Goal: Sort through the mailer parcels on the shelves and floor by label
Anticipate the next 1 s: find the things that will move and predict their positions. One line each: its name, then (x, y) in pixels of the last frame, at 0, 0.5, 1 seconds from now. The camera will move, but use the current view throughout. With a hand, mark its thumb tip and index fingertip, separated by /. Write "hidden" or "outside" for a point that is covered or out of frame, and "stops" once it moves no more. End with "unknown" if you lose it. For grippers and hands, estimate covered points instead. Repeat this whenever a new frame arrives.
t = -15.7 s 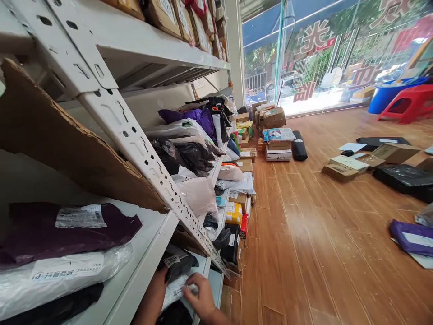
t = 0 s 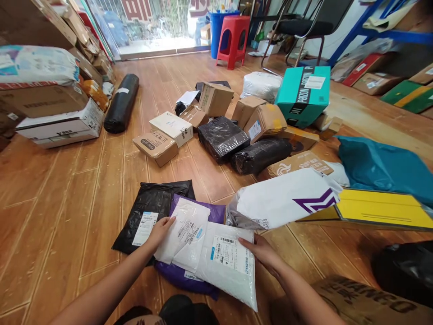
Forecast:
bunch of small white mailers: (183, 232) (183, 233) (189, 218)
pale white padded mailer: (229, 260) (229, 257) (223, 245)
left hand: (177, 215)/(175, 222) (180, 226)/(175, 226) (179, 221)/(182, 217)

